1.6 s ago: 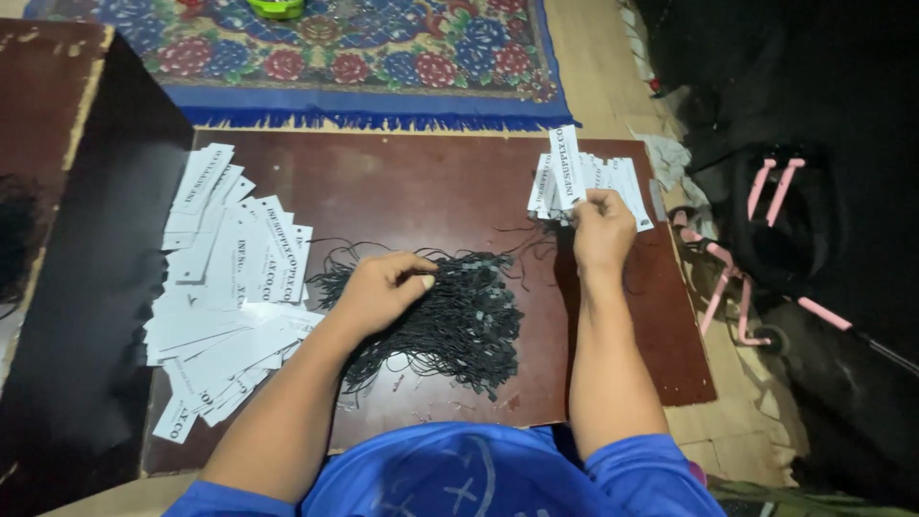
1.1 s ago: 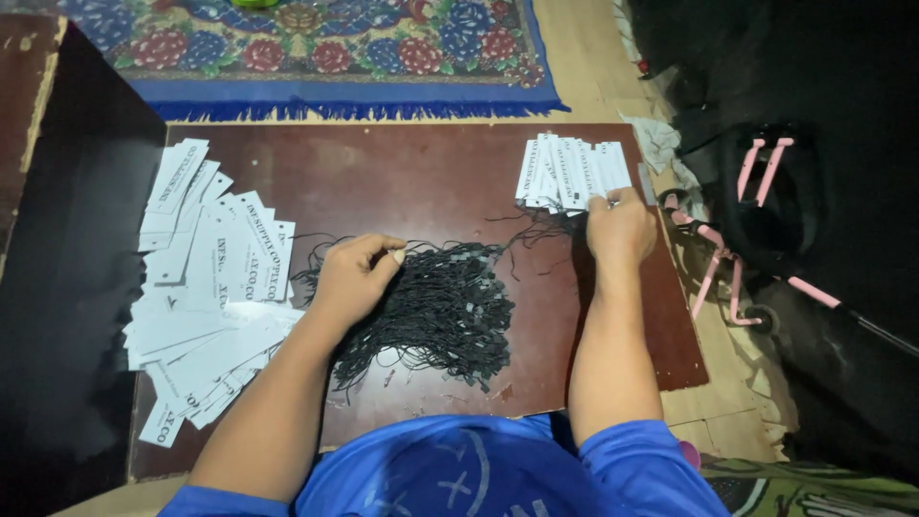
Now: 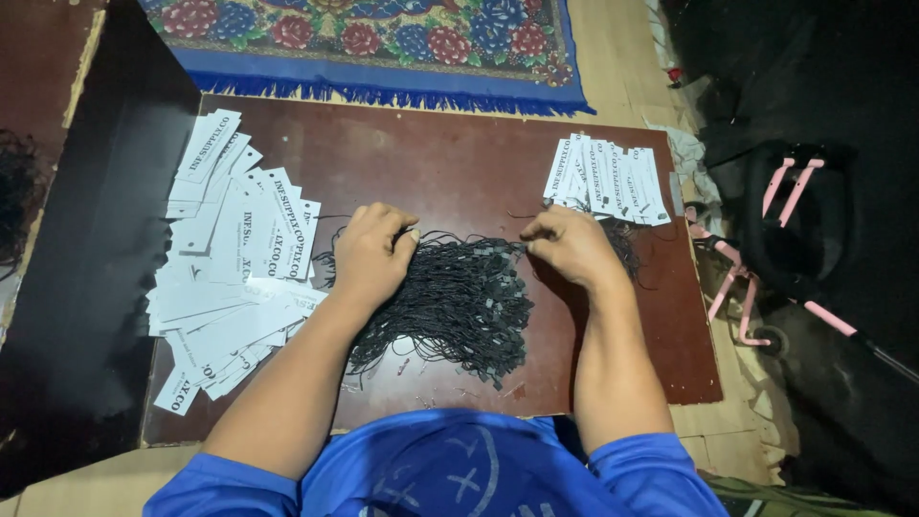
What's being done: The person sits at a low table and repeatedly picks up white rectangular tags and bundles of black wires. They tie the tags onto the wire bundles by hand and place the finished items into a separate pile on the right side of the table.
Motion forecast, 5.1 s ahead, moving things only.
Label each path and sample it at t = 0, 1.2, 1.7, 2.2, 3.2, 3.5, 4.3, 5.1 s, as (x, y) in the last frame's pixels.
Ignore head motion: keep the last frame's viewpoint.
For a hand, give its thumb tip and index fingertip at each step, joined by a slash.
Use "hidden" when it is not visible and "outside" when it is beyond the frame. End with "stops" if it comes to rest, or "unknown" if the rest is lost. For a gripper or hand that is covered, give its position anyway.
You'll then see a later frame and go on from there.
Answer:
thin black string: hidden (468, 237) (468, 234) (472, 230) (476, 217) (459, 214) (442, 240) (432, 239)
left hand: (413, 232)/(415, 225) (423, 246)/(426, 235) (421, 245)/(426, 233) (423, 243)/(428, 230) (420, 229)/(415, 233) (388, 213)/(386, 217) (439, 247)/(449, 221) (316, 212)/(278, 207)
right hand: (532, 245)/(527, 234) (515, 235)/(508, 229) (513, 229)/(508, 222) (514, 233)/(518, 231) (536, 207)/(532, 201) (530, 212)/(527, 205) (447, 253)/(446, 246) (452, 239)/(455, 241)

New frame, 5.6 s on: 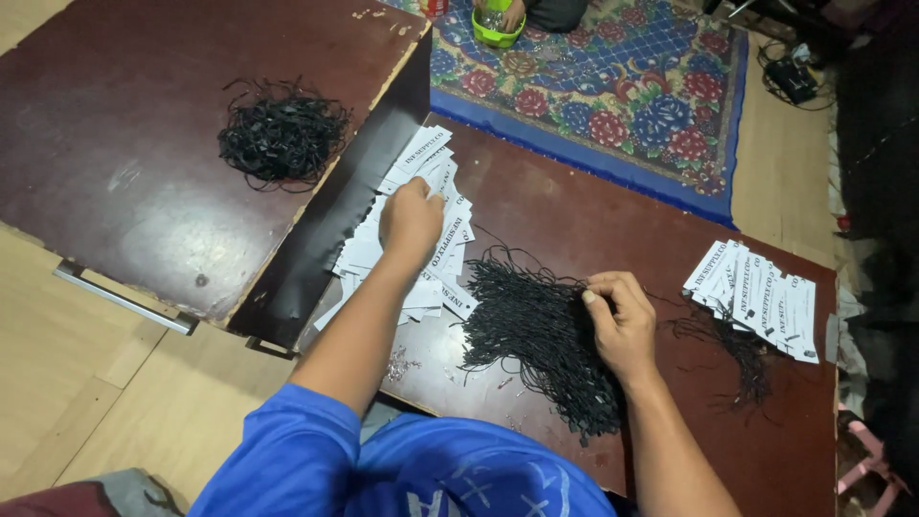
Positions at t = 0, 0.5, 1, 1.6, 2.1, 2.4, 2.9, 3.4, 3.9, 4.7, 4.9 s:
white printed tag: hidden (435, 187) (539, 251) (585, 280) (574, 306) (548, 312) (551, 320) (595, 248) (623, 240) (767, 260) (788, 286)
thin black string: (570, 281) (567, 281) (570, 276) (594, 274) (587, 274) (574, 276) (568, 275) (571, 255) (562, 251) (713, 322) (724, 339)
left hand: (435, 200)/(427, 198) (436, 204)/(436, 198) (539, 235)/(553, 219) (573, 292)/(588, 266) (572, 285)/(588, 272) (565, 279)/(568, 284) (563, 278)/(561, 291) (521, 239)/(521, 236) (496, 219)/(494, 221) (589, 368)/(618, 346) (570, 318)/(592, 297)
right hand: (587, 288)/(589, 291) (584, 285)/(585, 287) (588, 269)/(588, 271) (598, 271)/(597, 275) (592, 274)/(592, 280) (577, 284)/(581, 291) (574, 288)/(571, 279) (616, 276)/(614, 277) (629, 272)/(629, 273) (764, 303)/(767, 293) (787, 322)/(789, 313)

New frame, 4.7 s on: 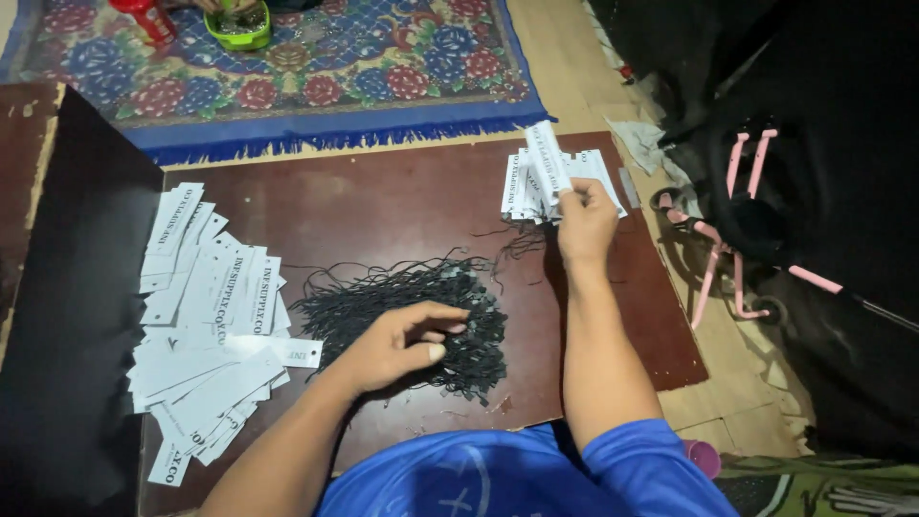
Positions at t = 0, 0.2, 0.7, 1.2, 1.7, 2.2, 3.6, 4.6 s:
white printed tag: (547, 161) (577, 171) (571, 178) (565, 184) (565, 184) (565, 184) (565, 184) hidden
thin black string: (538, 234) (558, 239) hidden hidden hidden hidden hidden hidden
thin black string: hidden hidden hidden (423, 259) (427, 260) (417, 267) (403, 254) (394, 269)
left hand: (444, 350)/(462, 311) (406, 313)/(418, 279) (358, 267)/(364, 253) (355, 265)/(362, 254) (381, 274)/(387, 264) (426, 305)/(427, 290) (369, 265)/(369, 255) (297, 251)/(281, 243)
right hand: (565, 197)/(563, 187) (592, 200)/(591, 191) (574, 196)/(582, 187) (465, 247)/(463, 241) (467, 251)/(477, 247) (431, 267)/(426, 266) (442, 251)/(436, 246) (421, 264)/(421, 265)

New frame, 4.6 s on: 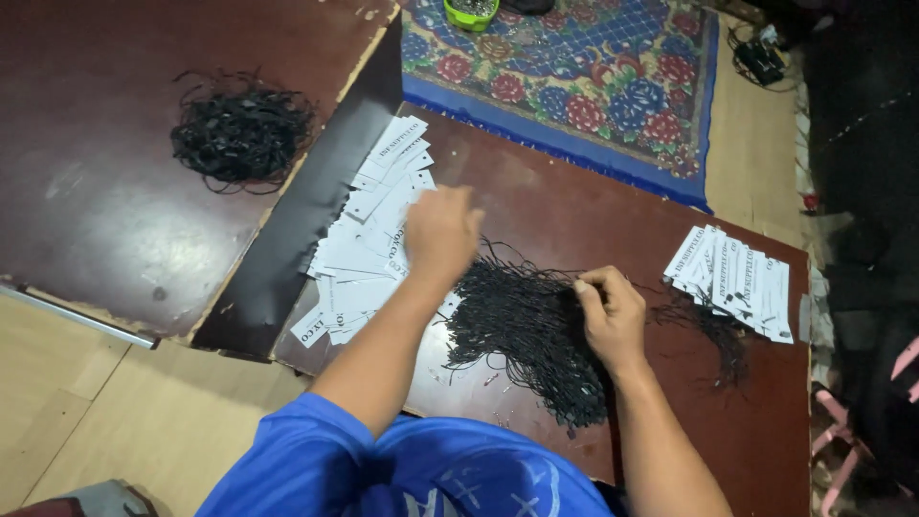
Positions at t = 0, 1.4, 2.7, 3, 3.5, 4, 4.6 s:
white printed tag: hidden (509, 249) (544, 322) (538, 320) (616, 240) (631, 236) (684, 231)
thin black string: (553, 273) (551, 274) (559, 278) (557, 280) (567, 250) (554, 252) (620, 283)
left hand: (480, 216)/(472, 203) (502, 235)/(519, 229) (547, 288)/(550, 288) (545, 281)/(546, 289) (503, 232)/(503, 234) (492, 222)/(489, 227) (555, 330)/(581, 323)
right hand: (580, 281)/(578, 282) (577, 286)/(575, 290) (564, 289)/(563, 292) (564, 293)/(559, 287) (617, 271)/(615, 272) (625, 269)/(624, 270) (658, 267)/(659, 268)

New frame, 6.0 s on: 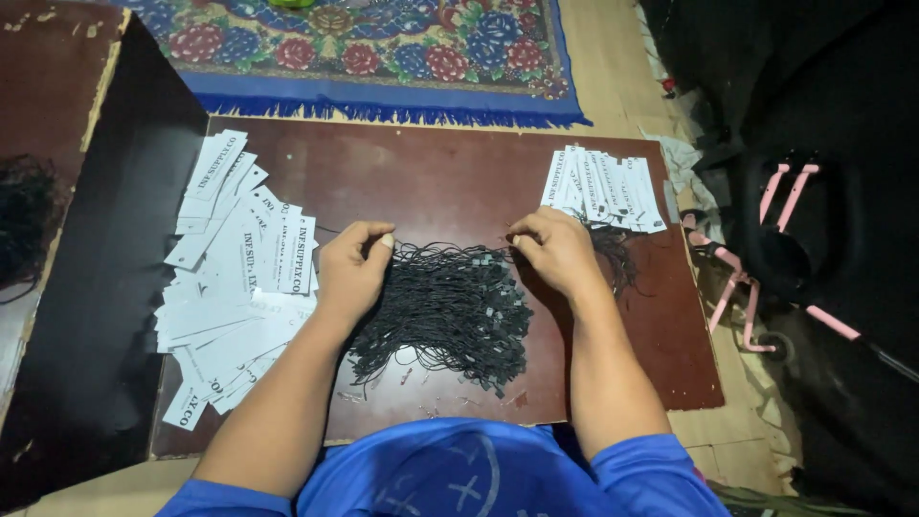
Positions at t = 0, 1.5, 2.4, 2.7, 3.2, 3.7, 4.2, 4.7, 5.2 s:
thin black string: (467, 246) (454, 253) (453, 254) (449, 221) (443, 237) (439, 252) (446, 257) (465, 238) (465, 239)
left hand: (386, 238)/(394, 229) (441, 262)/(439, 259) (447, 264)/(441, 263) (390, 226)/(391, 230) (389, 233)/(391, 229) (434, 267)/(443, 244) (435, 266)/(446, 245) (321, 232)/(291, 226) (268, 229)/(259, 229)
right hand: (514, 237)/(512, 231) (470, 251)/(470, 250) (469, 248)/(469, 249) (513, 219)/(512, 215) (492, 233)/(489, 226) (439, 275)/(438, 269) (440, 273)/(444, 274) (486, 225)/(486, 229) (483, 227)/(484, 231)

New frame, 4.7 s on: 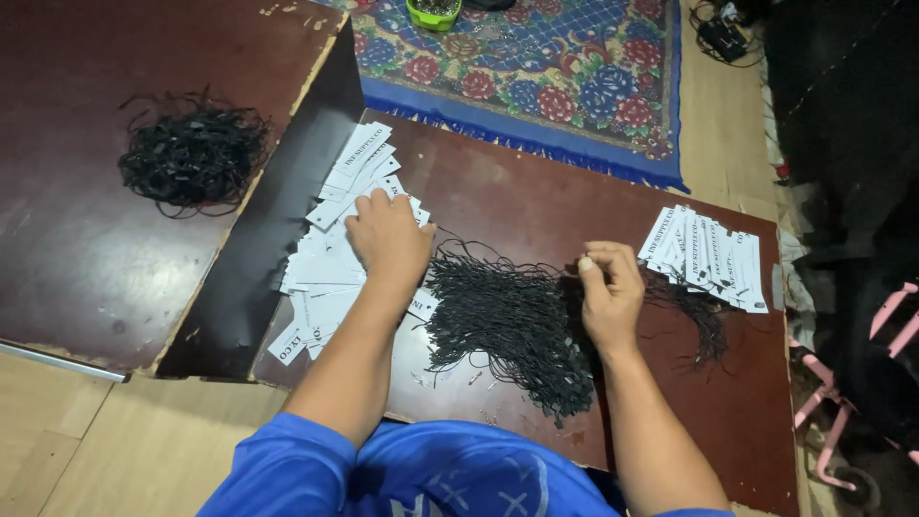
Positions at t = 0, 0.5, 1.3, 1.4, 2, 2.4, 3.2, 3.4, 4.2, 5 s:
white printed tag: hidden hidden (458, 250) (467, 256) (513, 292) (517, 300) (522, 324) (522, 323) (587, 235) (627, 216)
thin black string: (563, 264) (563, 266) (537, 264) (535, 265) (546, 265) (546, 266) (536, 272) (537, 270) (539, 248) (555, 255)
left hand: (431, 226)/(408, 215) (390, 212)/(383, 211) (456, 221)/(468, 225) (465, 227)/(479, 232) (527, 278)/(535, 260) (537, 292)/(545, 268) (528, 283)/(530, 289) (529, 284)/(530, 289) (482, 240)/(486, 243) (482, 241)/(479, 242)
right hand: (586, 257)/(585, 261) (584, 259)/(582, 263) (563, 269)/(562, 273) (560, 271)/(560, 276) (550, 275)/(552, 278) (547, 276)/(550, 281) (537, 285)/(539, 288) (539, 284)/(539, 286) (601, 258)/(601, 260) (618, 252)/(621, 250)

